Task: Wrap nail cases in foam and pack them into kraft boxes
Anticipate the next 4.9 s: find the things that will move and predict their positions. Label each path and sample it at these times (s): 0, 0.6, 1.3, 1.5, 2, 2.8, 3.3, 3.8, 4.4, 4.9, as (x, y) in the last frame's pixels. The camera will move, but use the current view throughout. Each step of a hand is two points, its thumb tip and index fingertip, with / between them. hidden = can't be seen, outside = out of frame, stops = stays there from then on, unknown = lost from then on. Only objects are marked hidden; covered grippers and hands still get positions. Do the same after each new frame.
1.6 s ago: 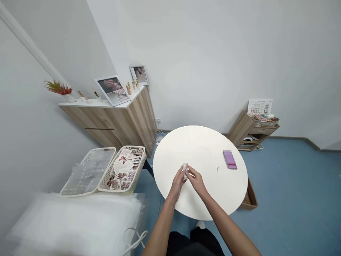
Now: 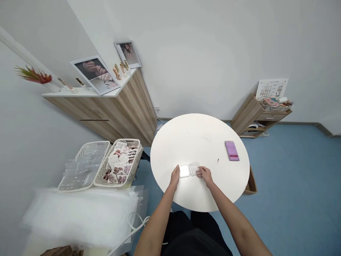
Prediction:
card of press-on nails: hidden hidden (100, 181) (99, 184) (125, 162) (183, 172) (186, 169) stops
left hand: (181, 167)/(181, 165) (133, 180)/(128, 173) (129, 193)/(121, 185) (130, 193)/(121, 185) (132, 187)/(122, 179) (182, 179)/(181, 166) (183, 178)/(183, 167) (184, 185)/(184, 173) (182, 187)/(185, 176) (135, 203)/(133, 196)
right hand: (199, 167)/(198, 169) (173, 158)/(173, 155) (111, 177)/(113, 177) (109, 181)/(114, 181) (136, 158)/(138, 158) (186, 169)/(183, 167) (200, 167)/(198, 167) (191, 181)/(185, 176) (190, 181)/(188, 170) (188, 164)/(190, 156)

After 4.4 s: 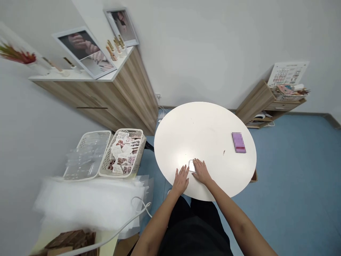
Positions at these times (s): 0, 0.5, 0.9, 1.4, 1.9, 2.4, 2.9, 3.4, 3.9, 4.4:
clear plastic nail case: (192, 166) (194, 159) (196, 157) (196, 157) (196, 157) (196, 157) (197, 154) (197, 151) (196, 152) (202, 147)
card of press-on nails: (192, 161) (192, 161) (192, 161) (192, 161) (192, 161) (192, 161) hidden hidden hidden (202, 147)
white foam sheet: (91, 201) (91, 201) (91, 201) (91, 201) (92, 209) (72, 212) (159, 176) (188, 154) (183, 158) (183, 150)
left hand: (187, 177)/(190, 167) (142, 193)/(139, 186) (114, 219)/(102, 220) (109, 216)/(110, 208) (113, 214)/(102, 210) (98, 213)/(100, 200) (180, 166)/(180, 160) (186, 156)/(184, 153) (187, 176)/(181, 164) (187, 166)/(182, 155)
right hand: (195, 172)/(193, 161) (193, 156)/(195, 147) (134, 193)/(126, 188) (117, 209)/(107, 207) (111, 203)/(112, 205) (108, 183)/(95, 183) (193, 152)/(188, 149) (201, 159)/(200, 150) (199, 156)/(196, 147) (204, 152)/(202, 141)

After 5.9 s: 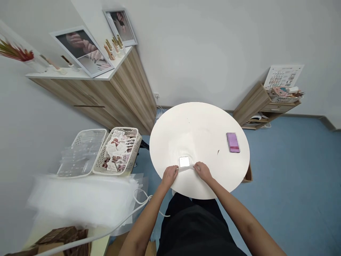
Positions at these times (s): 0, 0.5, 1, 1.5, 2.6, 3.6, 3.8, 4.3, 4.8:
left hand: (177, 169)/(179, 168) (184, 170)/(187, 161) (182, 165)/(184, 157) (183, 163)/(182, 161) (183, 174)/(188, 163) (174, 165)/(170, 167) (175, 165)/(174, 168) (185, 166)/(187, 164) (185, 169)/(189, 163)
right hand: (195, 166)/(195, 168) (194, 157)/(194, 159) (191, 163)/(185, 159) (191, 162)/(189, 159) (193, 163)/(193, 162) (190, 174)/(185, 169) (190, 174)/(185, 169) (192, 174)/(186, 169) (191, 160)/(185, 155)

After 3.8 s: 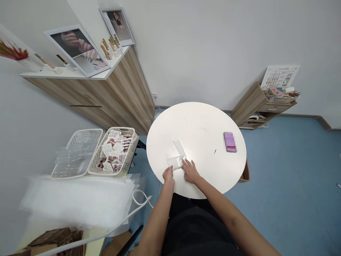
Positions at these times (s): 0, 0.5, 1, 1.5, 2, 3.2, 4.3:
kraft cardboard box: (48, 245) (48, 245) (48, 245) (48, 245) (48, 245) (48, 245) (63, 255)
left hand: (172, 165)/(171, 168) (182, 166)/(184, 164) (182, 168)/(186, 163) (182, 162)/(183, 157) (177, 150)/(178, 146) outside outside
right hand: (187, 174)/(182, 169) (189, 174)/(182, 169) (188, 160)/(182, 155) (186, 154)/(182, 152) (185, 161)/(180, 154) (101, 245)/(93, 246) outside

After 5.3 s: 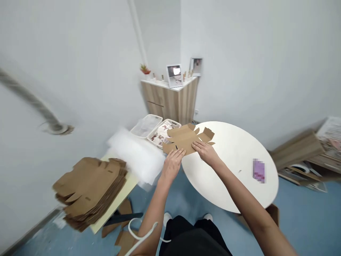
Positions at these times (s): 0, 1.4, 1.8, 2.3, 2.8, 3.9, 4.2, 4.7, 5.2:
kraft cardboard box: (186, 139) (220, 169) (220, 169) (219, 169) stops
left hand: (180, 158)/(187, 152) (225, 179)/(228, 180) (224, 178)/(227, 181) (226, 179)/(226, 182) (223, 180)/(227, 164) (223, 181)/(227, 165) (222, 181)/(226, 165) (223, 182)/(226, 165) (224, 183)/(227, 166)
right hand: (198, 150)/(190, 146) (232, 182)/(229, 183) (242, 168)/(242, 165) (238, 165)/(236, 164) (239, 167)/(237, 167) (238, 180)/(236, 177) (243, 178)/(242, 176) (242, 175)/(238, 180) (235, 178)/(236, 178)

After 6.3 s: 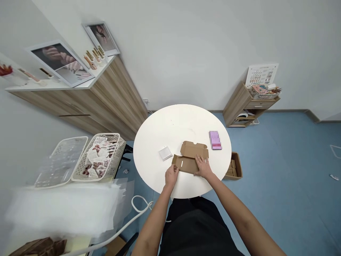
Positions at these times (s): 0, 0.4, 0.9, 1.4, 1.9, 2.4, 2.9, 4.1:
white foam sheet: (165, 153) (165, 153) (165, 153) (165, 153) (165, 153) (165, 153) (167, 152) (192, 158)
kraft cardboard box: (192, 158) (192, 158) (192, 158) (192, 157) (193, 157) (193, 157) (190, 152) (189, 150)
left hand: (178, 168)/(177, 166) (181, 167)/(183, 166) (182, 161)/(183, 161) (172, 165)/(172, 165) (184, 165)/(183, 168) (181, 162)/(182, 162) (167, 153)/(163, 149) (188, 158)/(187, 158)

